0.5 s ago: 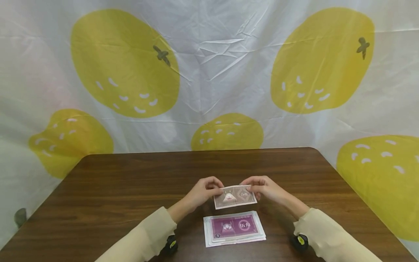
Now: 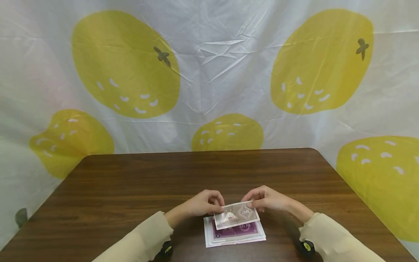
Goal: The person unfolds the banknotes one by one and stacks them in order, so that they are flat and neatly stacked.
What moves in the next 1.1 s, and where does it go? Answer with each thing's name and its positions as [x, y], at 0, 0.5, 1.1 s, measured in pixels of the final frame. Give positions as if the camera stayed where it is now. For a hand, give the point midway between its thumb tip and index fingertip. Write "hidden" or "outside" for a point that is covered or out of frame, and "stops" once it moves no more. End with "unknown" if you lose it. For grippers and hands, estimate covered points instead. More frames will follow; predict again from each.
brown banknote: [236, 215] [235, 224] [234, 227]
left hand: [225, 204] [224, 212] [223, 216]
right hand: [246, 200] [246, 209] [247, 212]

